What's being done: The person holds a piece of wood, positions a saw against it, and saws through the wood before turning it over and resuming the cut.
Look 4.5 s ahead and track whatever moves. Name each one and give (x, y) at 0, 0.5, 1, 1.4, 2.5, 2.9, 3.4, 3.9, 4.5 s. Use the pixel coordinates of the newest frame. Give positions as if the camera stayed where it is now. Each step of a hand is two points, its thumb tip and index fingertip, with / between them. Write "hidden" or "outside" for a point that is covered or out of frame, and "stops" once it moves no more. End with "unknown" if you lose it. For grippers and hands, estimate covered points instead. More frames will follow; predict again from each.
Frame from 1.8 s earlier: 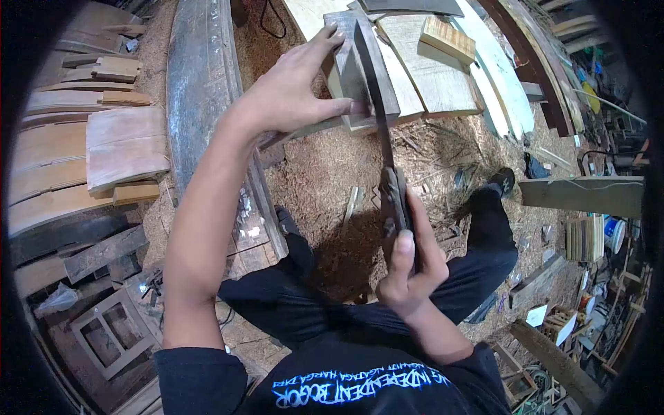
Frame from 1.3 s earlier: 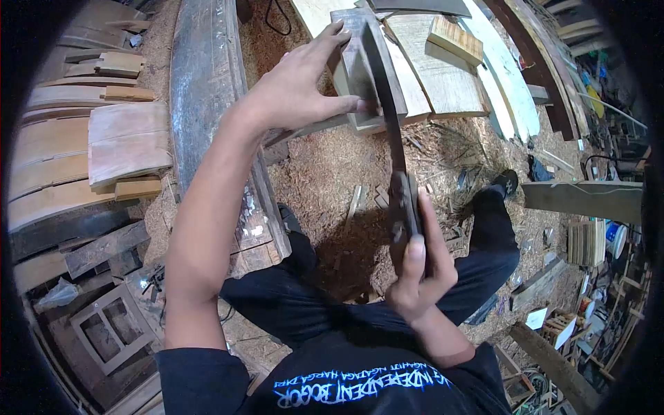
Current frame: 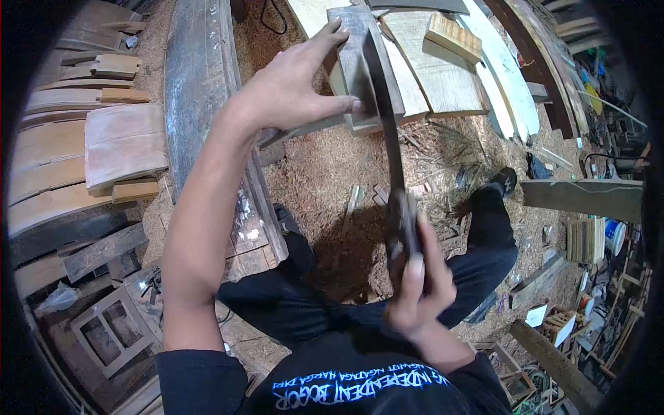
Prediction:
hand saw with dark handle: (395, 174) (390, 157) (396, 185) (394, 185) (393, 186) (397, 193) (395, 169) (390, 135) (392, 182)
left hand: (341, 94)/(338, 29) (351, 99)/(340, 27) (353, 101)/(342, 23) (353, 100)/(342, 24) (349, 100)/(340, 28) (353, 101)/(342, 27) (353, 101)/(342, 25) (354, 98)/(343, 24) (347, 97)/(341, 27)
right hand: (418, 253)/(427, 208) (402, 238)/(412, 194) (408, 266)/(425, 222) (407, 268)/(422, 226) (407, 267)/(416, 223) (408, 273)/(417, 233) (410, 250)/(418, 205) (408, 213)/(420, 166) (408, 259)/(423, 213)

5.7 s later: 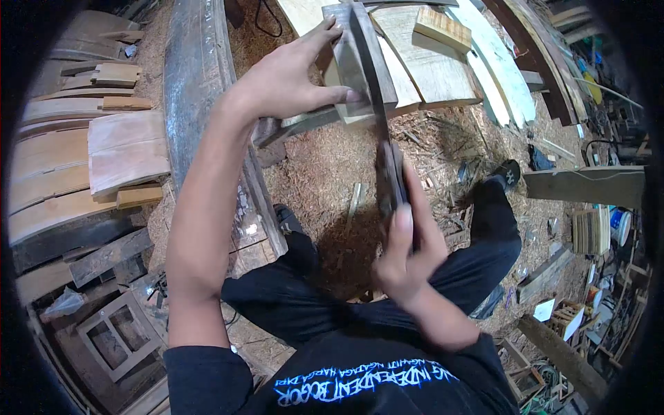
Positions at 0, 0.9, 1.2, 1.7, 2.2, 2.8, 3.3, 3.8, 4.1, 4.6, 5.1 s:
hand saw with dark handle: (382, 130) (392, 124) (458, 106) (439, 112) (513, 103) (502, 92) (410, 152) (405, 153) (400, 159) stops
left hand: (346, 93)/(334, 23) (346, 88)/(336, 25) (337, 61)/(334, 20) (348, 27)/outside (347, 28)/outside (359, 33)/outside (358, 51)/outside (354, 83)/(328, 12) (352, 78)/(333, 10) (351, 93)/(333, 16) (350, 92)/(336, 17)
right hand: (404, 208)/(412, 164) (424, 200)/(426, 156) (482, 181)/(480, 142) (467, 185)/(460, 148) (533, 162)/(526, 130) (505, 145)/(516, 111) (431, 244)/(448, 193) (428, 237)/(435, 189) (418, 240)/(427, 196) (414, 240)/(423, 195) (414, 243)/(433, 194)

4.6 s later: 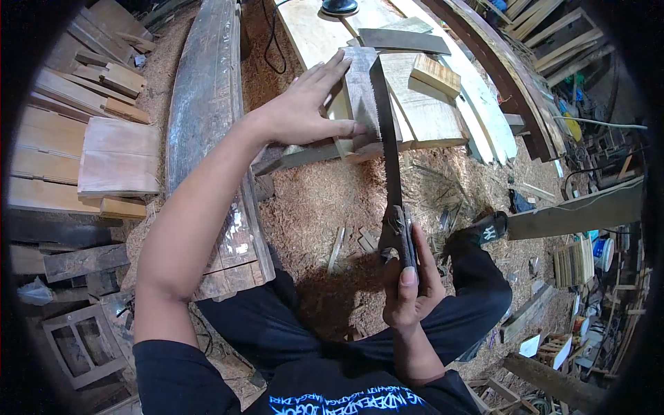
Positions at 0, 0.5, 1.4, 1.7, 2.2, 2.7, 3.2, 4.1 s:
hand saw with dark handle: (393, 187) (395, 186) (393, 186) (393, 187) (392, 200) (391, 205) (389, 174) (388, 188)
right hand: (407, 266)/(415, 225) (407, 268)/(424, 224) (405, 268)/(421, 225) (407, 265)/(413, 228) (403, 276)/(416, 235) (400, 279)/(409, 235) (406, 252)/(416, 208) (402, 261)/(408, 219)

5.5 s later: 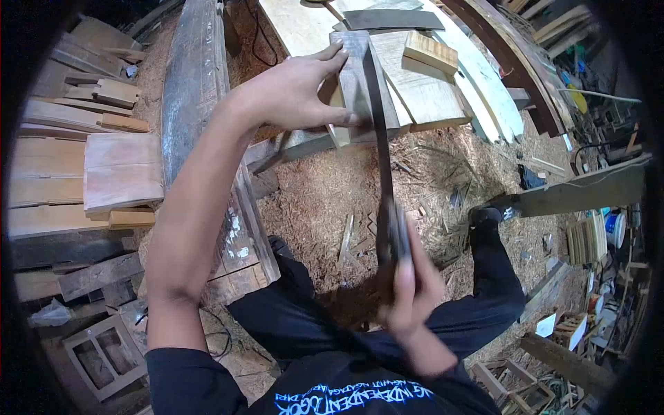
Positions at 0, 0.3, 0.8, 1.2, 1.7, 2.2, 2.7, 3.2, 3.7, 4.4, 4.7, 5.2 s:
hand saw with dark handle: (386, 182) (395, 218) (387, 178) (387, 176) (384, 150) (394, 202) (399, 203) (389, 146) (393, 153) (394, 156) (406, 204) (496, 129)
left hand: (346, 116)/(340, 47) (344, 114)/(341, 46) (342, 117)/(339, 50) (344, 118)/(342, 48) (340, 112)/(343, 42) (346, 112)/(340, 45) (344, 111)/(337, 45) (341, 110)/(342, 44) (344, 108)/(343, 42) (351, 109)/(342, 43) (348, 107)/(339, 40) (357, 97)/(346, 45)
right hand: (404, 253)/(413, 209) (411, 295)/(415, 253) (417, 240)/(417, 197) (410, 248)/(420, 201) (406, 227)/(405, 189) (413, 278)/(417, 234) (424, 283)/(419, 239) (410, 216)/(410, 177) (404, 229)/(401, 200) (417, 226)/(418, 184) (427, 280)/(425, 232) (519, 195)/(507, 155)

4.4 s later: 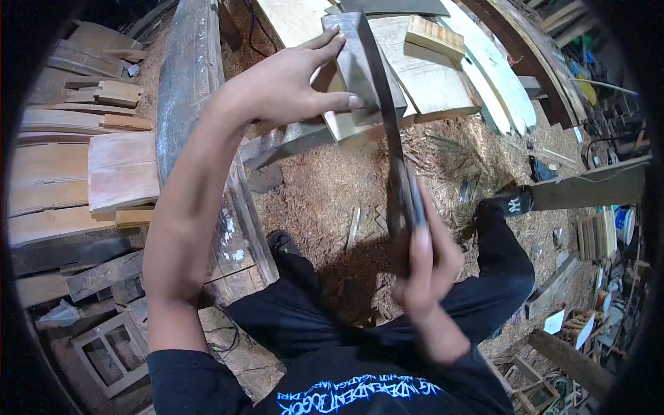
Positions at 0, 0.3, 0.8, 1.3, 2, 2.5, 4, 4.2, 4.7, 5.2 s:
hand saw with dark handle: (395, 150) (409, 203) (508, 119) (550, 120) (462, 117) (399, 135) (374, 153) (375, 165) (373, 157) (368, 123)
grey rectangular wood block: (365, 67) (365, 66) (366, 65) (365, 63) (365, 65) (364, 62) (355, 56) stops
left hand: (348, 100)/(336, 29) (346, 98)/(333, 27) (354, 87)/(341, 32) (334, 62)/(336, 30) (355, 103)/(353, 34) (351, 114)/(348, 33) (339, 101)/(331, 21) stops
right hand: (420, 228)/(422, 181) (430, 287)/(430, 233) (532, 194)/(520, 149) (564, 188)/(555, 157) (490, 214)/(490, 154) (430, 225)/(437, 168) (380, 236)/(397, 190) (382, 248)/(398, 202) (390, 239)/(404, 191) (385, 209)/(393, 163)

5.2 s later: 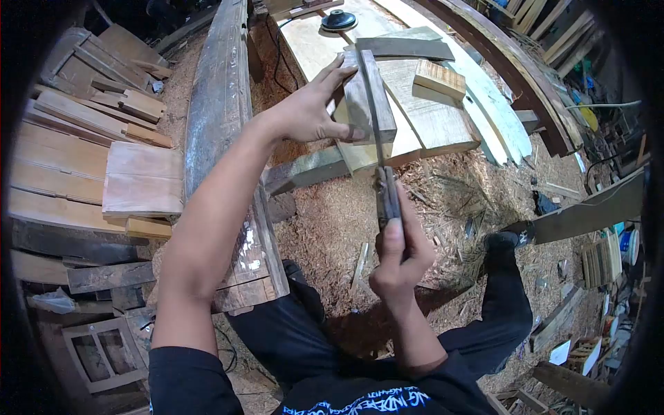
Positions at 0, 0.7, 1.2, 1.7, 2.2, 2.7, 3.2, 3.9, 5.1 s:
hand saw with dark handle: (380, 154) (381, 185) (379, 153) (370, 216) (382, 163) (384, 170) (390, 210) (379, 155) (377, 148)
right hand: (392, 230)/(400, 189) (391, 254)/(399, 217) (388, 224)/(394, 188) (366, 291)/(380, 255) (400, 226)/(402, 195) (396, 236)/(400, 202) (400, 270)/(407, 235) (389, 218)/(397, 184) (393, 213)/(390, 187)

